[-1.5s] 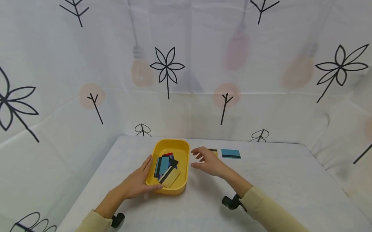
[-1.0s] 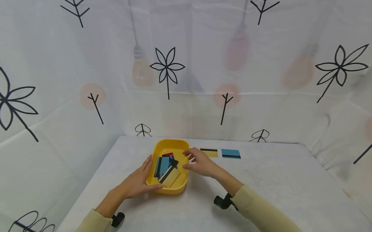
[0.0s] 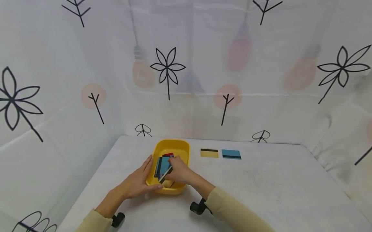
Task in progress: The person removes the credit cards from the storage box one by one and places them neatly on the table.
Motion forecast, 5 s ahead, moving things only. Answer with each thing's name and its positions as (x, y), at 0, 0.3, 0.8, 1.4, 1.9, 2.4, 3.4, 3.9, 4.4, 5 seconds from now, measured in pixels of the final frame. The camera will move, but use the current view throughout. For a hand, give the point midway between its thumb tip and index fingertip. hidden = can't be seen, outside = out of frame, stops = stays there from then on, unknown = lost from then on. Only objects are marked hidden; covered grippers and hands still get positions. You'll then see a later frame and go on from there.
gold card with black stripe: (168, 177) (166, 177) (164, 179) (163, 178) (167, 176) (173, 176) (183, 174) (188, 172) (199, 172) (215, 165)
right hand: (171, 171) (171, 176) (171, 179) (170, 175) (175, 171) (181, 170) (191, 169) (197, 169) (208, 168) (224, 162)

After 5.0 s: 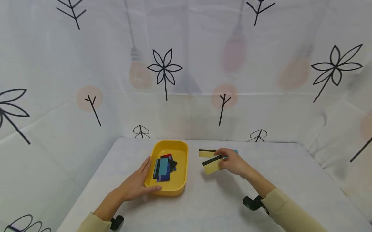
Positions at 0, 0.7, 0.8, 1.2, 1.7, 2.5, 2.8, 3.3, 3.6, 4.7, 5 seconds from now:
gold card with black stripe: (213, 164) (231, 159) (233, 159) (238, 157) (246, 156) (250, 153) stops
right hand: (222, 161) (240, 158) (243, 158) (249, 156) (257, 155) (262, 152) (260, 152) (259, 153) (259, 154) (261, 155) (258, 155)

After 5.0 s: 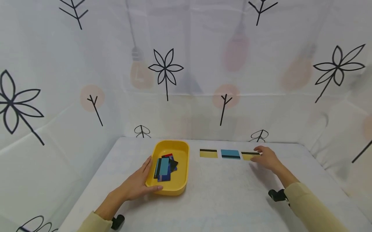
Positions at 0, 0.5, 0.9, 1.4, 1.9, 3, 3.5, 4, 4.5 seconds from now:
right hand: (259, 155) (251, 155) (245, 156) (235, 158) (224, 159) (201, 160) (192, 161) (182, 163) (173, 166)

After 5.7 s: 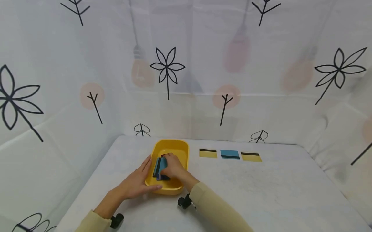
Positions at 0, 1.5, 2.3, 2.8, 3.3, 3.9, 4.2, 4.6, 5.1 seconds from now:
light blue card with black stripe: (162, 168) (162, 168) (161, 170) (169, 172) (175, 173) (182, 173) (185, 172) (192, 173) (206, 168)
right hand: (166, 165) (171, 164) (169, 164) (178, 166) (183, 166) (191, 166) (195, 167) (202, 169) (216, 166)

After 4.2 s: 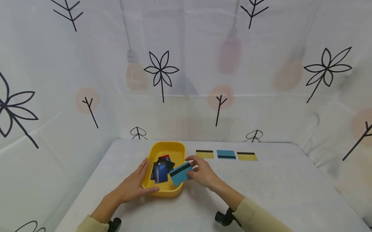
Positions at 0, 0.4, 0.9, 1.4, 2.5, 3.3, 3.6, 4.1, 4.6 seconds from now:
light blue card with black stripe: (181, 173) (188, 173) (202, 169) (207, 165) stops
right hand: (191, 168) (198, 170) (212, 166) (216, 163) (215, 163) (215, 165) (215, 164) (214, 164) (209, 159)

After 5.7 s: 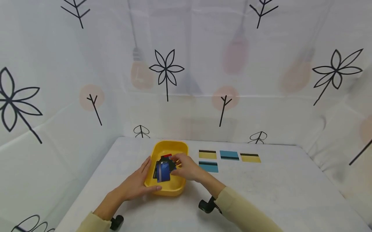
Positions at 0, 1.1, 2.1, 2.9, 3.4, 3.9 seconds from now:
dark blue card with silver stripe: (163, 172) (162, 171) (162, 174) (168, 175) (172, 177) (176, 175)
right hand: (175, 167) (165, 171) (167, 167) (172, 168) (175, 170) (181, 168)

